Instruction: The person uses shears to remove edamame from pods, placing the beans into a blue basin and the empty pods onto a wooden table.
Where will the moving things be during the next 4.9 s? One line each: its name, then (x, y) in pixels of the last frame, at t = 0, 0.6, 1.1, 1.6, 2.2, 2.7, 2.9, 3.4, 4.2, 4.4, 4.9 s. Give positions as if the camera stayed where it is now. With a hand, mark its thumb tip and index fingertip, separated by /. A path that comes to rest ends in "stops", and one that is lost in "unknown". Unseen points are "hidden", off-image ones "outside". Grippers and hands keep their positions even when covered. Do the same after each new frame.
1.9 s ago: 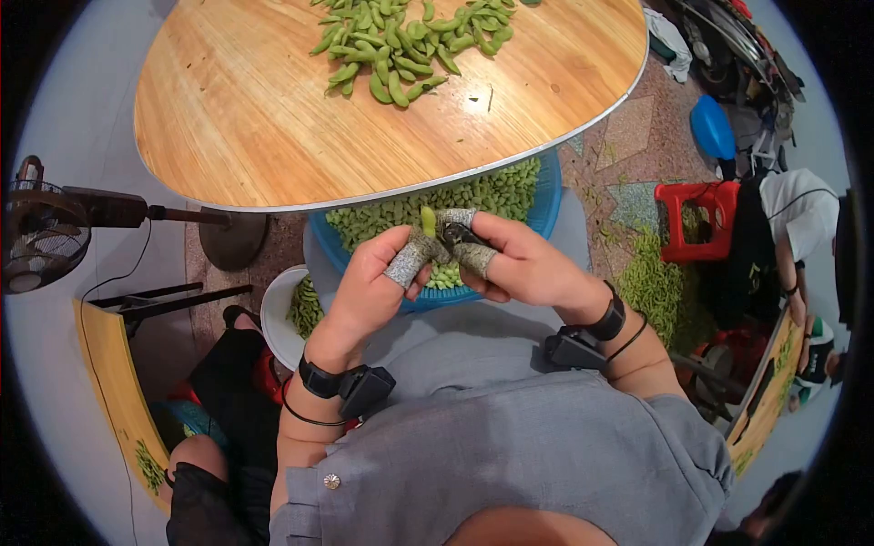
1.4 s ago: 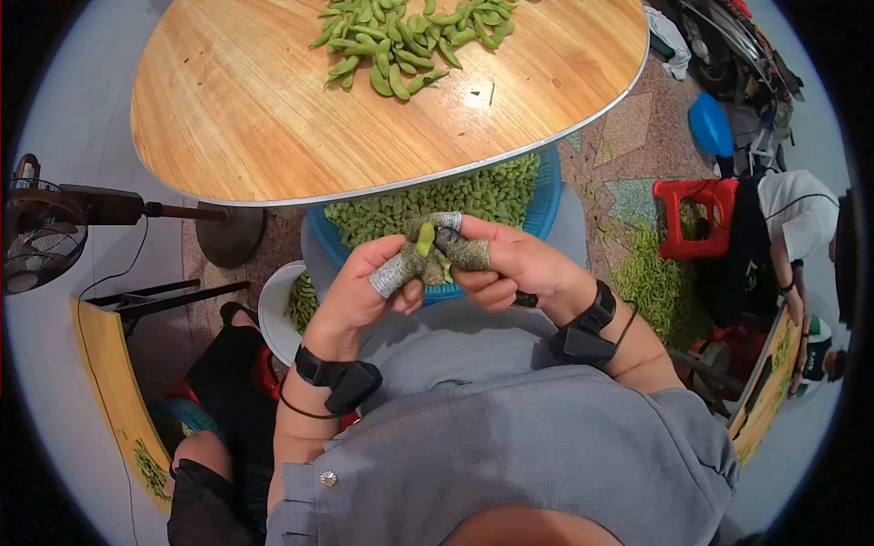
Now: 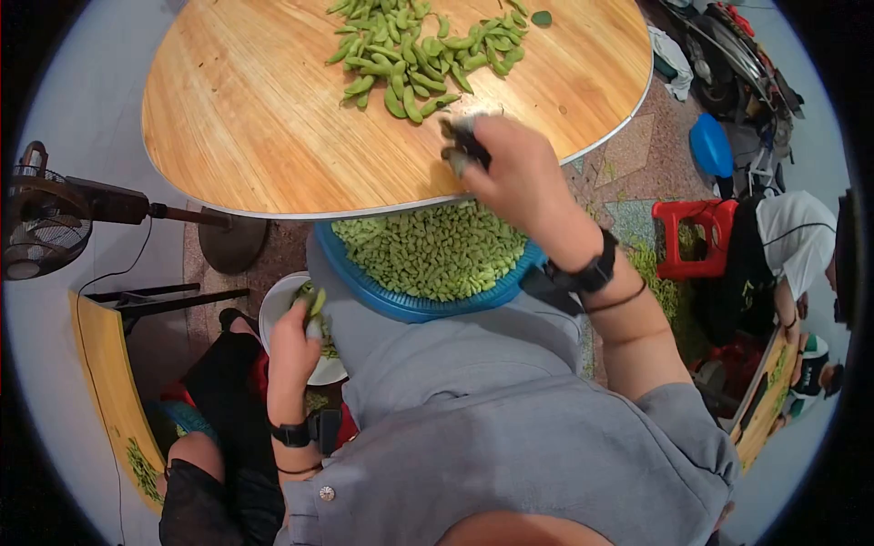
small black shears: (467, 142) (497, 117) (547, 215) (617, 216) (572, 242) (536, 268) (618, 212) (505, 269) (475, 259) (467, 252) (461, 249)
green edamame pod: (437, 104) (456, 129) (479, 207) (508, 223) (542, 270) (497, 290) (477, 269) (474, 256) (448, 258) (441, 247) (444, 269)
left hand: (310, 331)/(313, 310) (443, 226)/(458, 207) (467, 193)/(489, 196) (503, 242)/(510, 242) (338, 332)/(341, 324) (476, 308)/(488, 306) (469, 291)/(476, 293) (464, 276)/(472, 276) (443, 271)/(445, 269) (432, 262)/(426, 254) (429, 292)/(447, 287)
right hand: (461, 158)/(470, 144) (474, 139)/(480, 144) (538, 225)/(546, 199) (605, 221)/(606, 211) (554, 248)/(553, 256) (519, 285)/(512, 283) (614, 214)/(612, 206) (513, 286)/(481, 266) (480, 273)/(451, 260) (471, 269)/(445, 252) (461, 273)/(461, 246)

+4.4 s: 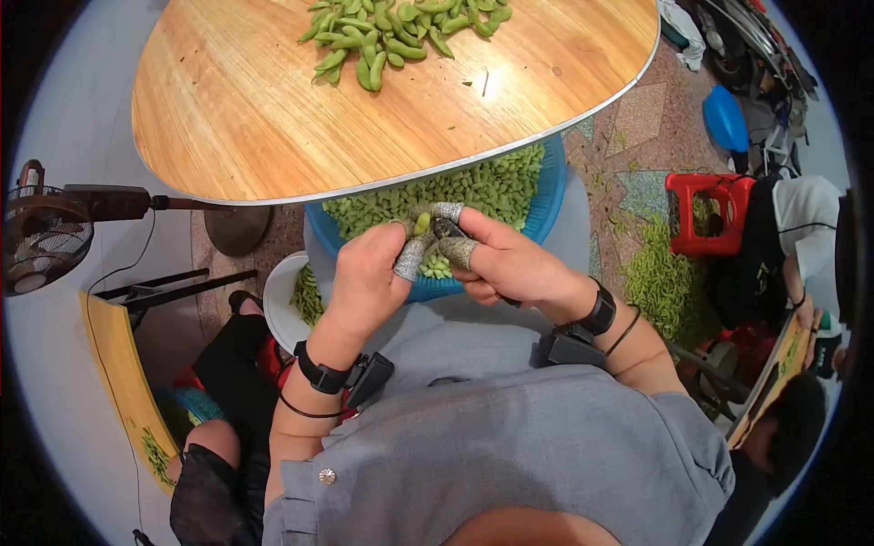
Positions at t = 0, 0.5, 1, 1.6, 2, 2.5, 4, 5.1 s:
small black shears: (449, 231) (447, 227) (458, 226) (463, 217) (452, 232) (419, 128) (438, 212) (439, 237)
green edamame pod: (422, 225) (429, 248) (429, 237) (424, 241) (414, 250) (327, 242) hidden hidden
green edamame pod: (377, 72) (377, 72) (377, 72) (377, 72) (377, 72) (377, 72) (409, 204) (406, 230)
left hand: (413, 242)/(406, 234) (414, 274)/(432, 267) (401, 263)/(412, 261) (416, 247)/(421, 254) (415, 264)/(417, 273) (317, 265)/(321, 269) (399, 233)/(407, 226) (382, 248)/(404, 251)
right hand: (453, 250)/(425, 232) (447, 252)/(446, 223) (461, 237)/(453, 214) (438, 239)/(432, 218) (431, 255)/(423, 247) (399, 146)/(415, 126) (446, 232)/(412, 222) (446, 254)/(417, 240)

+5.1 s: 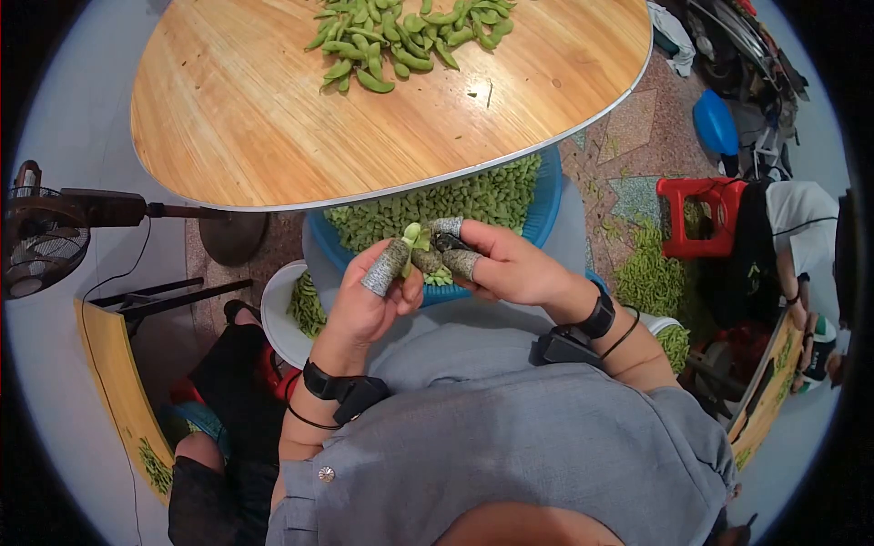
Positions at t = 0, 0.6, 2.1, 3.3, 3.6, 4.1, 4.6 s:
small black shears: (448, 243) (460, 240) (465, 223) (454, 224) (451, 234) (434, 228) (434, 231)
green edamame pod: (412, 238) (425, 264) (400, 234) (423, 243) hidden hidden hidden
left hand: (393, 254)/(414, 257) (416, 272)/(432, 277) (403, 251)/(418, 245) (423, 265)/(431, 269) (420, 267)/(434, 270) (404, 259)/(415, 262) (394, 261)/(402, 259)
right hand: (455, 260)/(426, 247) (447, 265)/(451, 260) (451, 245)/(447, 241) (441, 240)/(448, 234) (441, 253)/(444, 250) (441, 239)/(451, 227) (418, 258)/(422, 269)

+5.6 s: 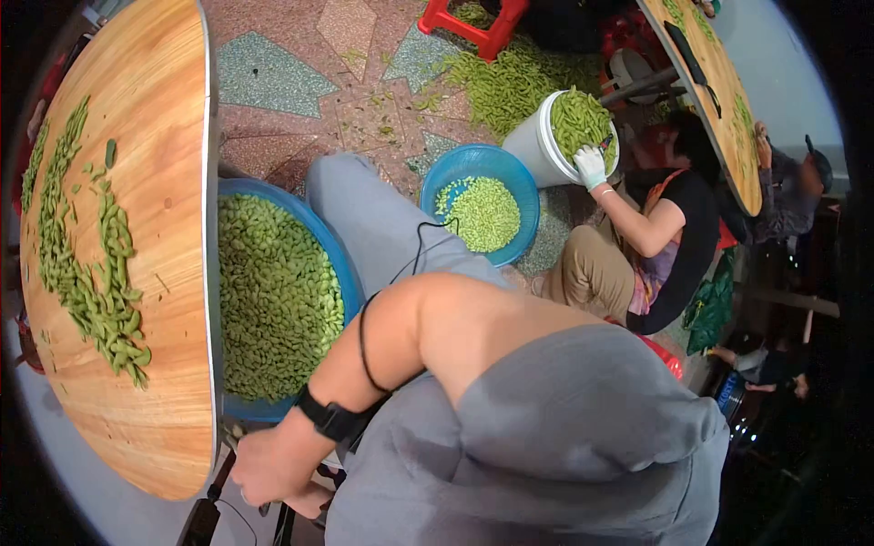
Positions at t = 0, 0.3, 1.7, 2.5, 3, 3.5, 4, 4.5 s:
small black shears: hidden hidden (169, 415) (247, 400) (255, 404) (258, 392) (253, 339) (253, 355)
green edamame pod: hidden hidden (199, 442) (238, 408) (250, 415) (250, 409) (270, 385) (253, 391)
left hand: (291, 443)/(288, 440) (279, 443)/(276, 441) (237, 447)/(225, 431) (257, 421)/(262, 416) (257, 435)/(267, 430) (255, 418)/(259, 412) (289, 408)/(289, 399) (252, 408)/(246, 401)
right hand: (275, 489)/(271, 481) (288, 511)/(276, 499) (188, 435)/(175, 424) (262, 407)/(254, 412) (270, 403)/(246, 409) (271, 393)/(253, 399) (271, 348)/(252, 332) (266, 373)/(260, 359)

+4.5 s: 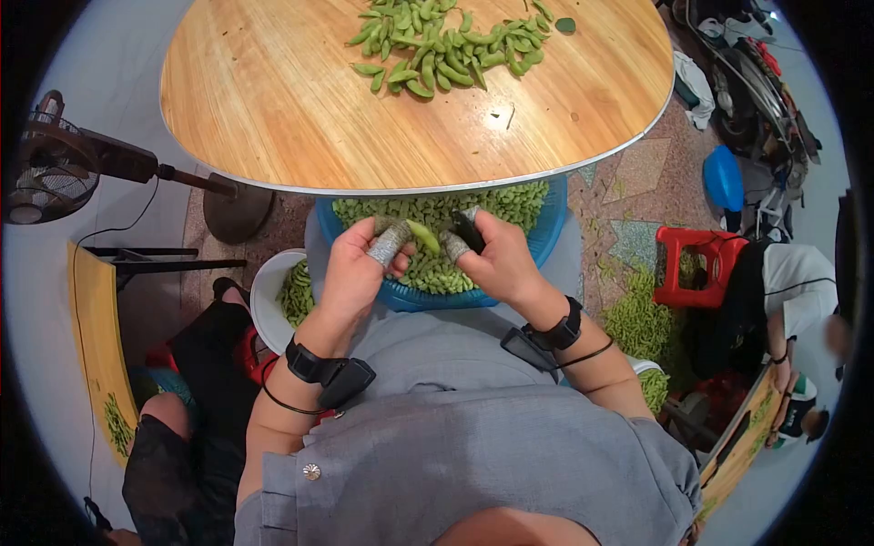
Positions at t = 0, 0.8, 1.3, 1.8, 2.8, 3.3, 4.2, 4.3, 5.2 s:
small black shears: (468, 231) (465, 235) (468, 239) (460, 242) (456, 227) (454, 239) (468, 243) (480, 243) (499, 73)
green edamame pod: (423, 236) (424, 240) (420, 260) (414, 258) (418, 236) (414, 244) (365, 257) (327, 265) hidden
left hand: (399, 237)/(407, 230) (416, 255)/(424, 245) (418, 273)/(427, 272) (419, 273)/(429, 263) (407, 253)/(411, 247) (400, 249)/(405, 255) (367, 260)/(368, 263) (342, 264)/(338, 268) (422, 229)/(436, 218)
right hand: (454, 249)/(464, 238) (449, 248)/(443, 237) (438, 254)/(431, 252) (436, 254)/(430, 250) (433, 233)/(428, 237) (426, 255)/(420, 240) (453, 253)/(457, 247) (472, 253)/(480, 244) (497, 87)/(516, 82)

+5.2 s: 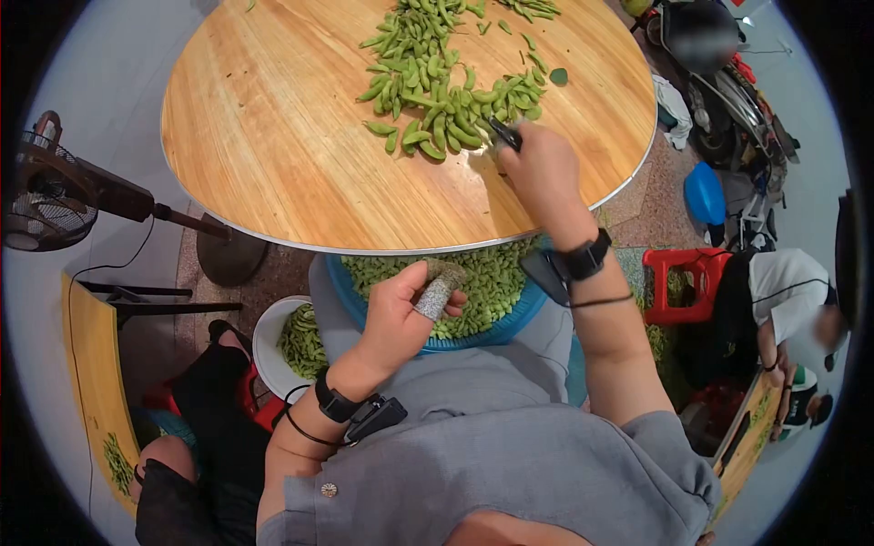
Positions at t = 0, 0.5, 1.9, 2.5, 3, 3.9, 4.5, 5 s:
small black shears: (505, 134) (491, 268) (471, 301) (455, 302) (516, 199) (495, 268) (479, 288) (462, 304)
green edamame pod: (485, 131) (438, 255) (445, 292) (373, 311) (329, 321) hidden hidden hidden
green edamame pod: hidden hidden hidden hidden hidden (468, 269) (452, 273) (444, 299)
left hand: (445, 288)/(456, 277) (442, 281)/(454, 273) (438, 304)/(434, 300) (431, 328)/(448, 322) (329, 345)/(328, 322) (459, 290)/(469, 266) (444, 299)/(448, 300) (436, 321)/(435, 320)
right hand: (504, 148)/(520, 142) (479, 290)/(479, 261) (475, 318)/(447, 293) (464, 321)/(473, 299) (510, 212)/(516, 199) (476, 281)/(466, 267) (486, 310)/(460, 293) (472, 322)/(441, 301)

